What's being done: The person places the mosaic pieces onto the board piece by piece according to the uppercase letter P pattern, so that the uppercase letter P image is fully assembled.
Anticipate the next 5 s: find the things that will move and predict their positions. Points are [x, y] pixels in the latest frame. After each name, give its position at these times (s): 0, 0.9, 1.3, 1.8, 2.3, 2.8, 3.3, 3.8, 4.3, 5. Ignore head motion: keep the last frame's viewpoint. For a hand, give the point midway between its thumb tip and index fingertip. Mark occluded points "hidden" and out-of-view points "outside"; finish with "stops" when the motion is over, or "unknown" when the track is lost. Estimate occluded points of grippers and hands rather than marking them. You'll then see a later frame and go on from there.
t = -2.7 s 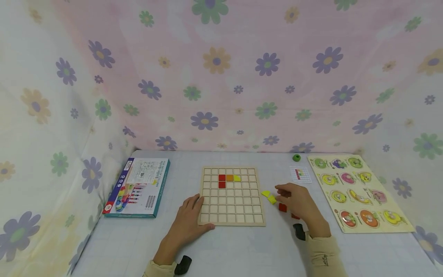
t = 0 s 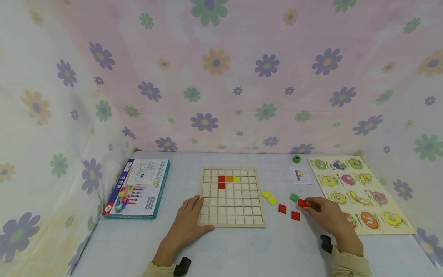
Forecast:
red square tile: [302, 203] [278, 200] [255, 194] [233, 192] [224, 192] stops
right hand: [309, 207] [284, 204] [261, 199] [239, 195] [229, 195] [228, 195] [227, 194] [226, 194] [227, 194] [263, 196]

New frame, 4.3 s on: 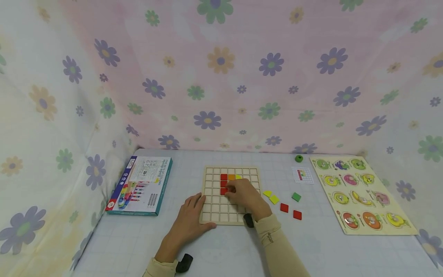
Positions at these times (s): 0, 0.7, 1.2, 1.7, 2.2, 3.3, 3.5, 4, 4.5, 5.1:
red square tile: [298, 215] [298, 215] [298, 215] [298, 215] [298, 215] [297, 212] [297, 211] [298, 211] [298, 209] [284, 204]
right hand: [229, 193] [265, 195] [301, 208] [307, 216] [304, 217] [304, 216] [305, 215] [305, 214] [304, 213] [290, 209]

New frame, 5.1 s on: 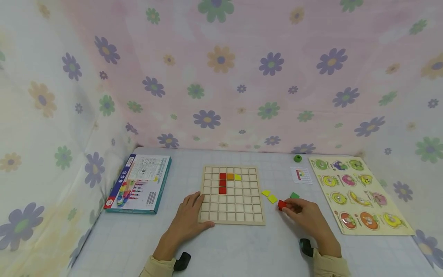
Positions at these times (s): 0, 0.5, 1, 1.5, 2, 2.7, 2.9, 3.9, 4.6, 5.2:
red square tile: [282, 204] [264, 200] [244, 197] [232, 196] [224, 196] stops
right hand: [288, 208] [270, 204] [249, 202] [237, 200] [229, 198] [227, 200] [227, 201] [226, 200] [227, 200] [235, 200]

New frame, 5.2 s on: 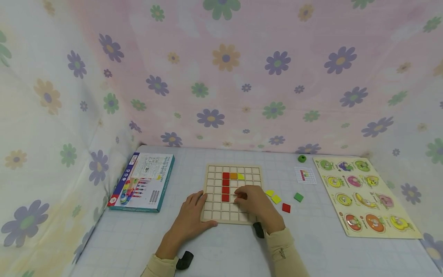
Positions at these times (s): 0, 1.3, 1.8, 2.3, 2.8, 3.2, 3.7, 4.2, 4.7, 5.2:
red square tile: [287, 208] [287, 208] [287, 208] [286, 208] [285, 208] [285, 207] [285, 207] [284, 206] [274, 203] [259, 201]
right hand: [238, 200] [296, 211] [295, 212] [293, 212] [292, 211] [292, 212] [292, 211] [291, 210] [281, 207] [265, 205]

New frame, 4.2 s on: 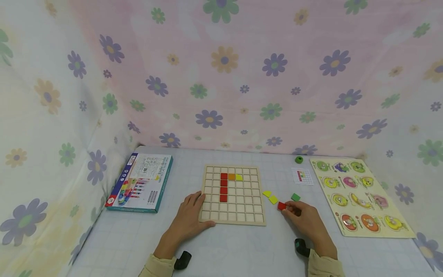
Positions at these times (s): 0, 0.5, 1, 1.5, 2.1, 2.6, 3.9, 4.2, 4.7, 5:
red square tile: [282, 206] [271, 203] [257, 201] [240, 201] [225, 204] stops
right hand: [288, 210] [279, 207] [263, 205] [246, 205] [230, 207] [229, 208] stops

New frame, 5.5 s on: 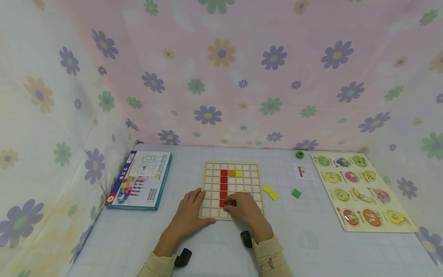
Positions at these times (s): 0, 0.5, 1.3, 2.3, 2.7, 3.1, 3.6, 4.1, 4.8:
green square tile: [296, 193] [296, 193] hidden [296, 193] [295, 193] [296, 193] [284, 188] [262, 185] [238, 185]
right hand: [227, 207] [247, 199] [294, 195] [304, 197] [303, 197] [302, 197] [292, 192] [268, 188] [244, 188]

